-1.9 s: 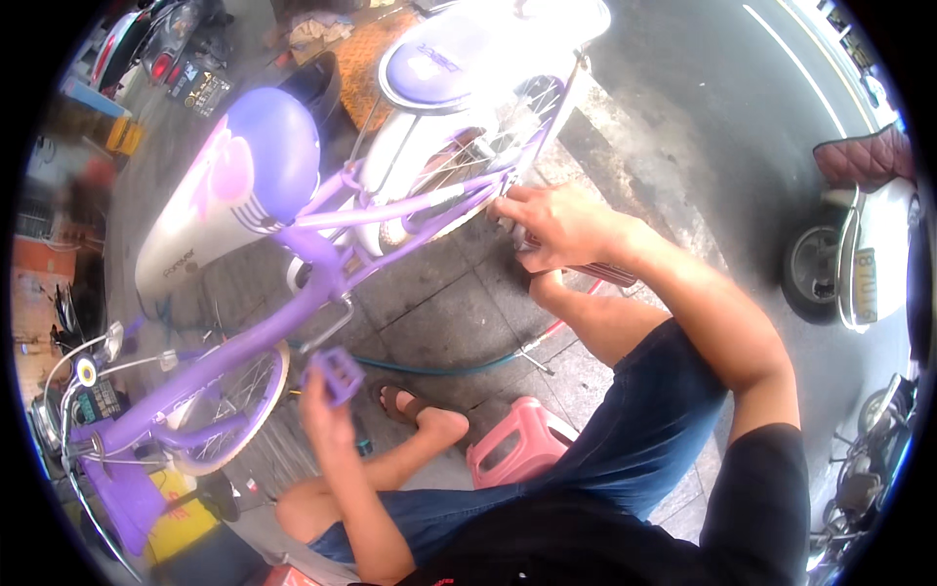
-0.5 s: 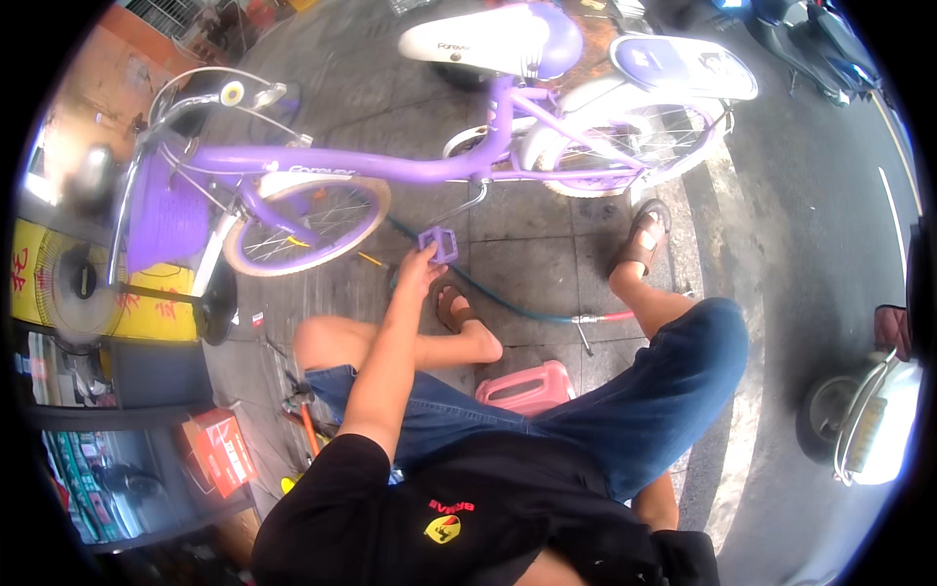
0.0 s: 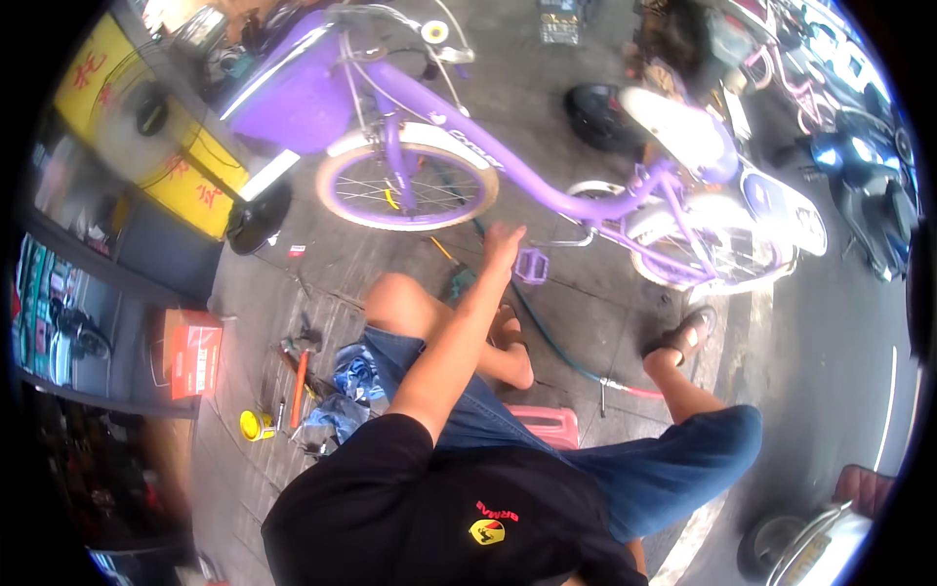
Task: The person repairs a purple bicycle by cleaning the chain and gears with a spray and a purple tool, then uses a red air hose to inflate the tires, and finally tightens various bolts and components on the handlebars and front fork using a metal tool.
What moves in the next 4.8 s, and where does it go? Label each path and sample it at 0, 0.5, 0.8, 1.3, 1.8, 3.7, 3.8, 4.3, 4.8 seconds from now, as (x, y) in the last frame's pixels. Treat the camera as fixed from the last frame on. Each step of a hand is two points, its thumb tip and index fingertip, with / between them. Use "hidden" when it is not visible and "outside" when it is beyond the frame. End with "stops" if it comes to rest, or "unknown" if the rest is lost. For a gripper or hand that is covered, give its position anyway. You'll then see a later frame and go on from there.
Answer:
purple bicycle: (534, 188) (534, 188) (534, 188) (524, 181) (538, 188) (579, 174) (610, 173) (697, 187) (708, 196)
left hand: (518, 228)/(506, 224) (347, 182)/(349, 178) (334, 161)/(327, 157) (329, 167)/(322, 149) (349, 167)/(327, 152) unknown
right hand: (664, 325)/(674, 316) (687, 381)/(694, 375) (720, 421)/(725, 417) (751, 310)/(756, 298) (604, 400)/(610, 382) (717, 128)/(718, 91) (747, 144)/(751, 110) (824, 210)/(831, 190) (826, 229)/(840, 210)

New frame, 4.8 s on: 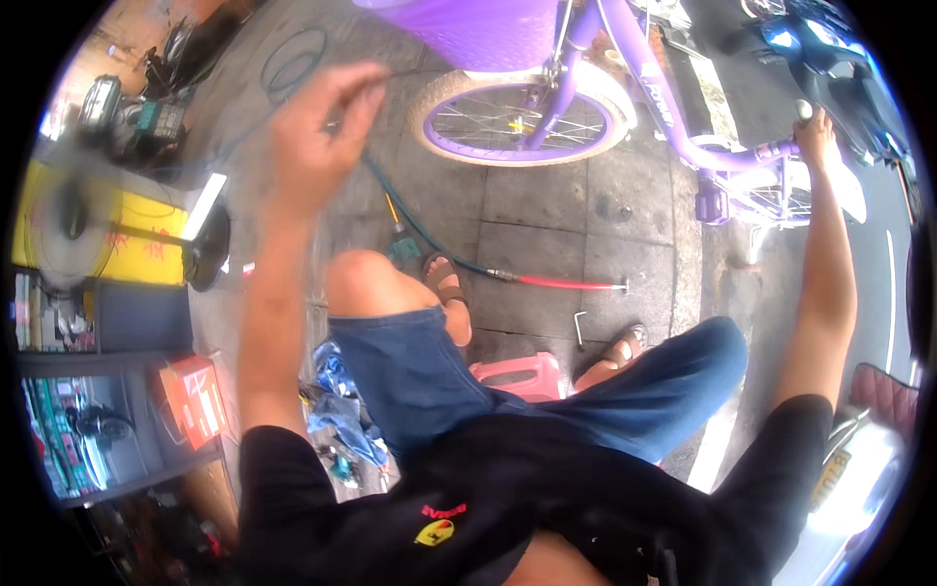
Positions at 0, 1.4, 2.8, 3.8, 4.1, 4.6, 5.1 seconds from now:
purple bicycle: (656, 95) (511, 71) (516, 69) (513, 72) (514, 68) (513, 67) (503, 50)
left hand: (389, 94)/(384, 66) (441, 110)/(433, 93) (443, 114)/(441, 101) (443, 112)/(443, 102) (442, 112)/(441, 102) (442, 113)/(442, 97) (436, 115)/(431, 100)
right hand: (799, 122)/(813, 101) (448, 100)/(439, 107) (455, 105)/(451, 110) stops

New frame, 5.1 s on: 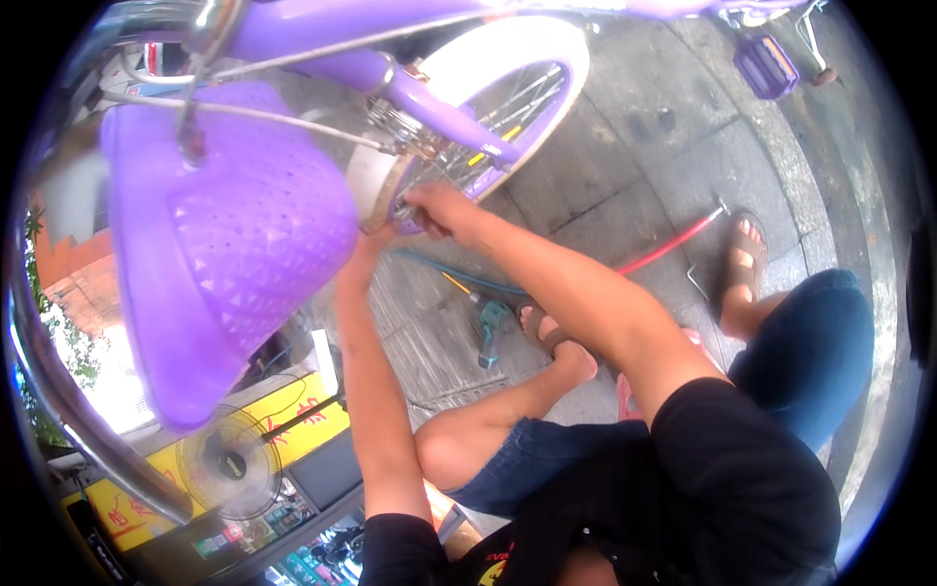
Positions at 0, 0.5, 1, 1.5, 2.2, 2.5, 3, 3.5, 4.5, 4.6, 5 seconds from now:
purple bicycle: (395, 85) (400, 72) (402, 99) (386, 77) (430, 58) (423, 68) (404, 86) stops
red and teal air hose: (651, 255) (651, 255) (651, 255) (631, 268) (548, 325) (531, 331) (513, 270) (484, 276) (461, 263) stops
left hand: (398, 223)/(385, 208) (402, 221)/(390, 205) (394, 228)/(381, 216) (397, 215)/(374, 206) (415, 207)/(386, 196) (405, 214)/(388, 200) stops
right hand: (406, 196)/(406, 203) (412, 191)/(409, 200) (498, 235)/(503, 239) (681, 221)/(692, 230) (515, 201)/(511, 172) (463, 209)/(453, 211) (420, 194)/(419, 214) (415, 199)/(420, 210) stops

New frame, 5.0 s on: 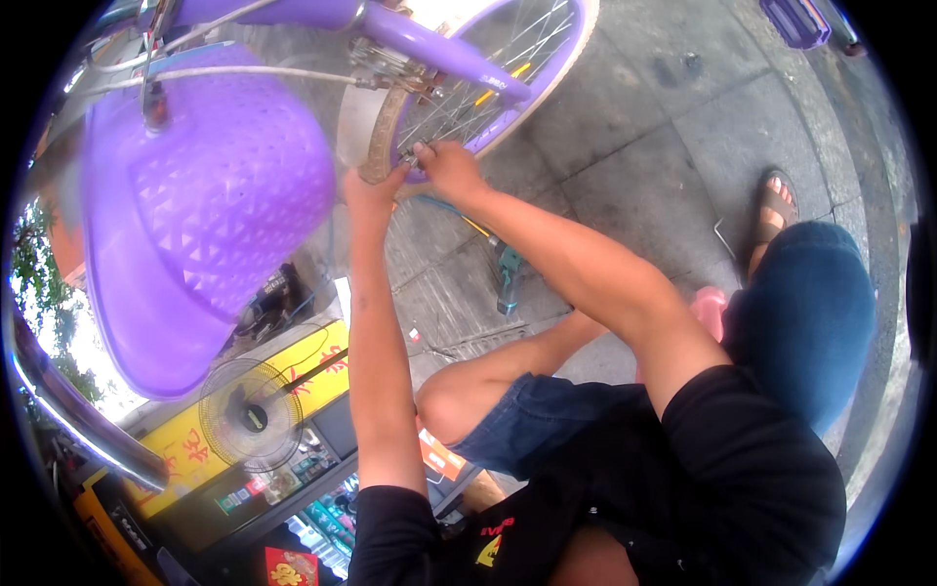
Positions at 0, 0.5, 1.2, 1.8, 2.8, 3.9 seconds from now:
purple bicycle: (395, 32) (388, 34) (376, 34) (379, 34) (380, 22) (403, 6)
red and teal air hose: (447, 207) (422, 162) (415, 159) (413, 156) (660, 227) (690, 203)
left hand: (406, 167)/(392, 161) (403, 173)/(381, 165) (397, 172)/(374, 164) (397, 169)/(375, 164) (401, 166)/(371, 151) (409, 167)/(382, 152)
right hand: (415, 146)/(426, 161) (414, 150)/(422, 163) (411, 148)/(419, 159) (410, 149)/(419, 163) (695, 130)/(697, 143) (479, 153)/(478, 148)

